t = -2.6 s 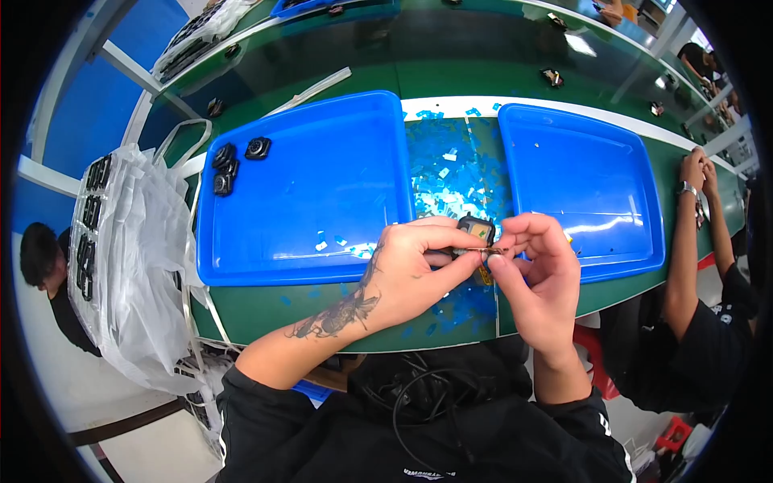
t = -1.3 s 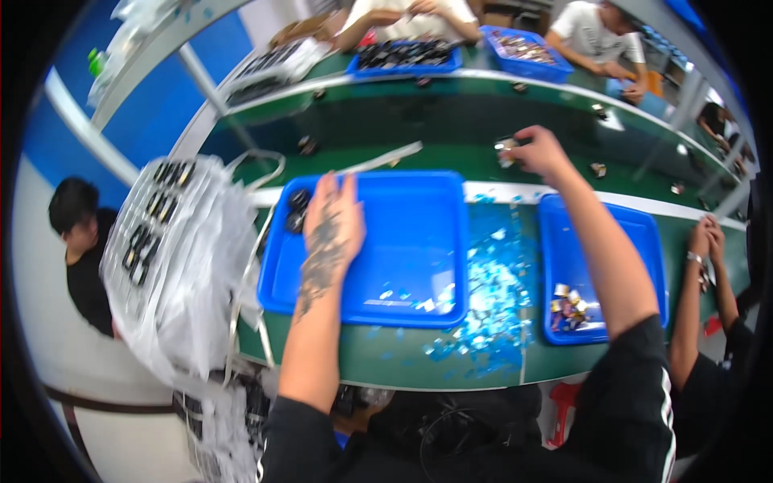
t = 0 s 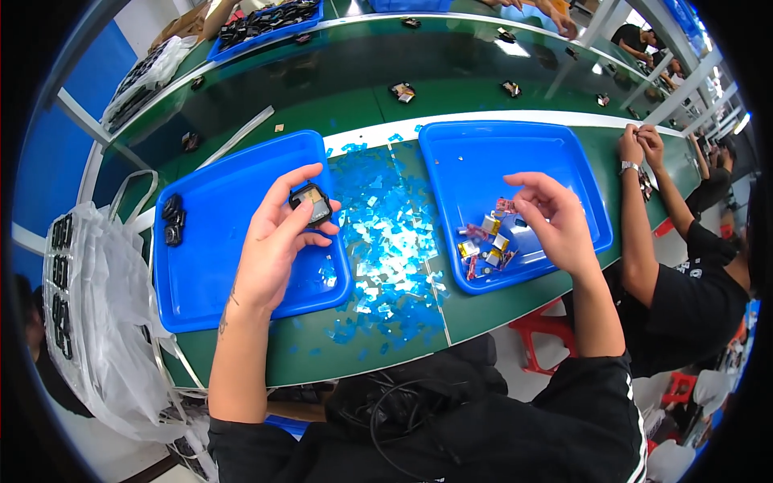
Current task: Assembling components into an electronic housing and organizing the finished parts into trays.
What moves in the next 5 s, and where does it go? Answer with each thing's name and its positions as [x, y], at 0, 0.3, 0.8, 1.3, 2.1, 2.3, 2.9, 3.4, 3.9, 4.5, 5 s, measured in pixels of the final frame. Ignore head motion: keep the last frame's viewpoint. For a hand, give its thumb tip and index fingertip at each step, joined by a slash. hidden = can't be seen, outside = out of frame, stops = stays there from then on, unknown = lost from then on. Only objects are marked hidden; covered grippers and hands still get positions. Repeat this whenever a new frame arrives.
black watch housing: [310, 205] [317, 210] [364, 241] [372, 247] [357, 245] [371, 251] [379, 235] [385, 234] [391, 241] [377, 234] [381, 248]
red circuit board with battery: hidden [488, 226] [404, 257] [396, 271] [395, 252] [402, 265] [398, 270] [395, 274] [399, 283] [392, 271] [403, 275]
left hand: [312, 198]/[320, 171] [344, 228]/[355, 219] [409, 273]/[404, 259] [418, 284]/[415, 264] [402, 264]/[403, 258] [411, 277]/[421, 261] [391, 259]/[397, 208] [391, 259]/[400, 213] [393, 268]/[402, 225] [381, 246]/[388, 197] [392, 270]/[420, 247]
right hand: [519, 202]/[509, 182] [497, 221]/[485, 196] [438, 259]/[430, 234] [429, 258]/[437, 240] [429, 250]/[414, 229] [420, 272]/[408, 253] [400, 250]/[399, 239] [408, 252]/[405, 241] [406, 253]/[418, 248] [419, 286]/[428, 255] [431, 273]/[435, 253]

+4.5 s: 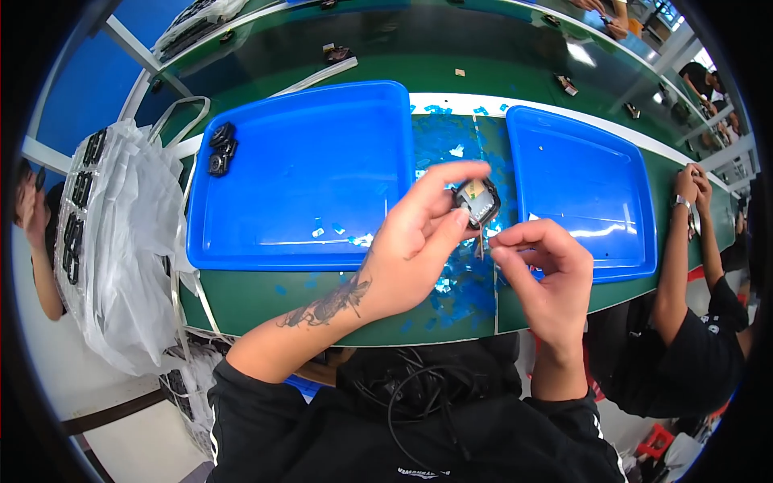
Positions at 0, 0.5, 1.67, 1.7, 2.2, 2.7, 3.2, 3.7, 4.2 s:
black watch housing: [477, 202] [483, 215] [490, 223] [490, 223] [483, 133] [552, 68] stops
black watch housing: [217, 164] [217, 164] [217, 164] [217, 164] [217, 164] [217, 164] [416, 152] [486, 241] [455, 215]
red circuit board with battery: [482, 244] [497, 249] [501, 228] [502, 228] [474, 133] [551, 63] stops
red circuit board with battery: hidden hidden hidden hidden hidden hidden [537, 249] [515, 241] [484, 237]
left hand: [465, 216]/[479, 167] [467, 244]/[505, 226] [482, 257]/[493, 189] [481, 255]/[490, 184] [398, 167]/[398, 125] [234, 169]/[227, 159] [414, 158]/[420, 120] [488, 251]/[515, 237] [485, 262]/[476, 245]
right hand: [488, 266]/[504, 237] [505, 256]/[515, 237] [495, 245]/[524, 229] [495, 245]/[523, 228] [510, 143]/[514, 103] [515, 71]/[531, 63] [545, 256]/[548, 241] [530, 242]/[526, 227] [488, 251]/[493, 235]

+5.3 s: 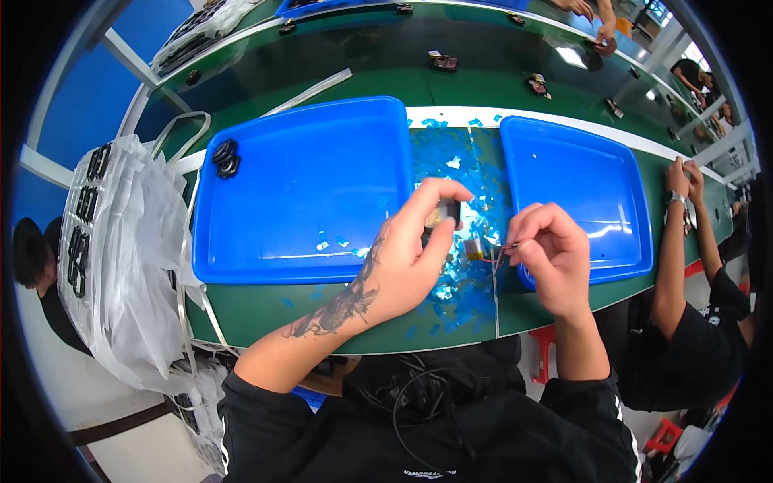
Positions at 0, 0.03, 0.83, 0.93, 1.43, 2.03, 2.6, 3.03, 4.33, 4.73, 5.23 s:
black watch housing: [443, 214] [441, 211] [457, 231] [456, 231] [479, 228] [483, 232] [480, 217] [477, 224] [475, 248] [479, 244] [456, 77]
black watch housing: [225, 152] [225, 152] [225, 152] [225, 152] [225, 152] [225, 152] [225, 152] [225, 152] [225, 152] [225, 152] [238, 162]
red circuit board with battery: [488, 252] [491, 253] [480, 279] [484, 273] [484, 271] [487, 276] [482, 259] [490, 258] [482, 267] [481, 270] [448, 78]
left hand: [467, 246]/[471, 219] [460, 238]/[463, 206] [463, 233]/[468, 215] [461, 236]/[464, 208] [469, 255]/[485, 204] [469, 261]/[486, 213] [458, 244]/[488, 221] [451, 248]/[488, 229] [471, 273]/[490, 230] [475, 265]/[497, 229] [267, 147]/[250, 116]
right hand: [511, 250]/[514, 243] [519, 246]/[524, 239] [488, 262]/[482, 249] [488, 255]/[484, 245] [486, 245]/[490, 236] [482, 250]/[490, 242] [491, 272]/[503, 246] [498, 262]/[502, 247] [493, 263]/[514, 246] [485, 253]/[508, 222] [474, 89]/[480, 65]

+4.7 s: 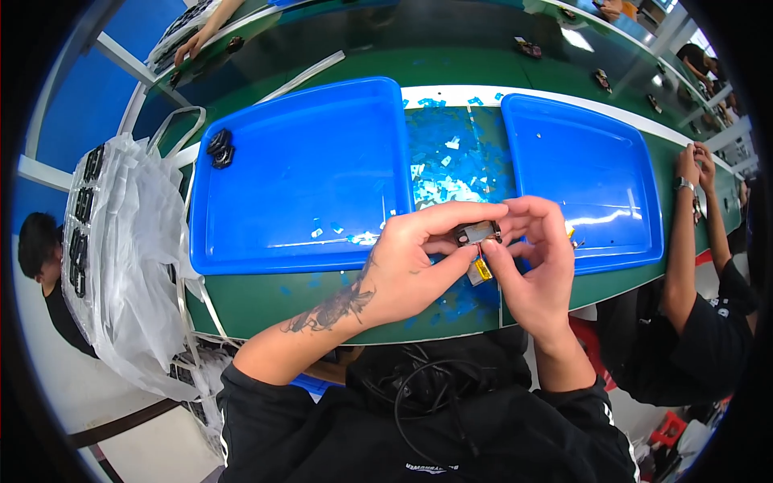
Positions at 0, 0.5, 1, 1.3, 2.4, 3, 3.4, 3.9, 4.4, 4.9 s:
black watch housing: [477, 233] [445, 50] [513, 54] stops
black watch housing: [219, 142] [231, 153] [243, 163] [275, 133] [454, 191] [454, 220] [455, 219] [426, 197] [441, 192] [463, 202]
red circuit board with battery: [479, 261] [438, 52] [516, 57] stops
red circuit board with battery: hidden hidden hidden [537, 238] [528, 232] [490, 238] [491, 240] [465, 211] [498, 236] [471, 228]
large blue plastic tray: [304, 180] [304, 180] [310, 203] stops
left hand: [475, 254]/[498, 215] [259, 137]/[240, 106] [245, 174]/[243, 156] [258, 139]/[266, 106] [470, 239]/[485, 208] [481, 255]/[478, 242] [481, 249]/[485, 240] [456, 218]/[460, 207] [446, 206]/[456, 157] [458, 220]/[467, 170]
right hand: [487, 240]/[511, 207] [473, 68]/[479, 44] [496, 62]/[499, 52] [550, 240]/[544, 223] [557, 230]/[555, 223] [495, 239]/[505, 235] [504, 233]/[495, 208] [503, 225]/[498, 210] [511, 249]/[522, 232] [481, 218]/[486, 205]

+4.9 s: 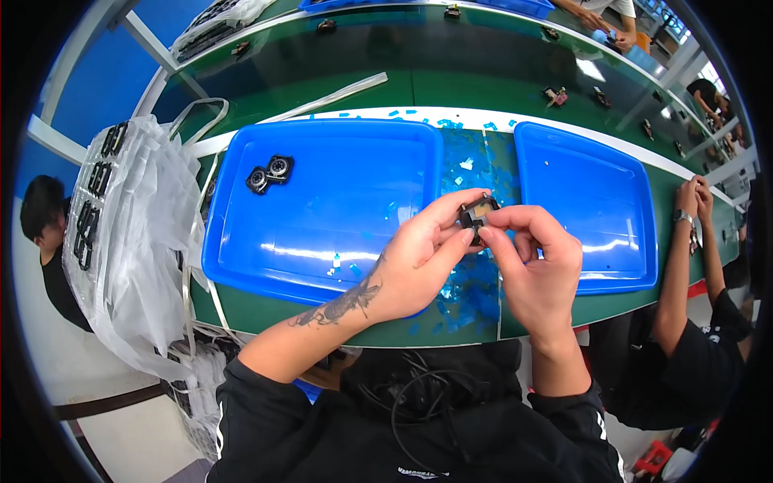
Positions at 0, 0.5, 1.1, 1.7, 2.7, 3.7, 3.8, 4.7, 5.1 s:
black watch housing: [478, 215] [483, 215] [474, 206] [480, 217] [484, 250] [478, 236] [469, 233] [527, 90] [527, 90]
black watch housing: [279, 168] [279, 168] [279, 168] [279, 168] [279, 168] [279, 168] [279, 168] [320, 155] [453, 199]
red circuit board with battery: [481, 242] [482, 247] [488, 233] [495, 251] [498, 271] [477, 267] [468, 263] [522, 89] [522, 89]
left hand: [470, 232]/[481, 188] [475, 241]/[489, 199] [468, 227]/[476, 174] [471, 246]/[496, 221] [480, 280]/[489, 270] [475, 260]/[490, 214] [473, 255]/[487, 204] [311, 139]/[331, 143] [451, 191]/[455, 174]
right hand: [491, 233]/[496, 221] [490, 235]/[493, 225] [514, 240]/[529, 217] [499, 242]/[505, 234] [507, 267]/[524, 247] [487, 254]/[509, 227] [482, 251]/[498, 221] [542, 147]/[546, 142] [574, 278]/[572, 258]

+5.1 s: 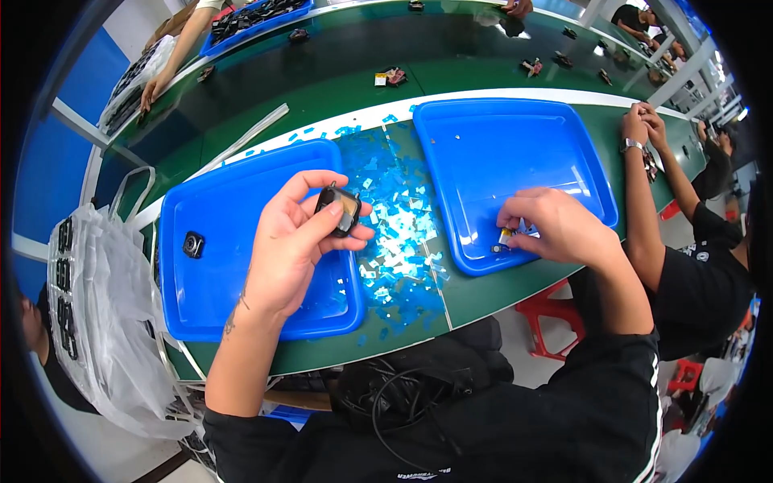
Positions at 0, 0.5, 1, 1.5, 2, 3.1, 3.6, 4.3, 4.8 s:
black watch housing: [338, 210] [385, 203] [367, 224] [359, 222] [368, 212] [395, 224] [383, 215] [392, 233] [397, 232]
red circuit board with battery: [510, 233] [463, 258] [417, 247] [404, 256] [397, 269] hidden [412, 250] [412, 263] [411, 263]
left hand: [341, 201]/[346, 182] [435, 275]/[433, 219] [405, 261]/[402, 247] [399, 251]/[396, 235] [367, 221]/[368, 189] [385, 248]/[398, 206] [385, 249]/[401, 226] [399, 258]/[407, 229] [399, 258]/[405, 217]
right hand: [517, 243]/[507, 224] [468, 236]/[469, 213] [426, 247]/[424, 241] [418, 240]/[410, 222] [394, 250]/[389, 230] [403, 235]/[424, 226] [419, 254]/[418, 239] [414, 252]/[421, 245] [413, 246]/[430, 238]

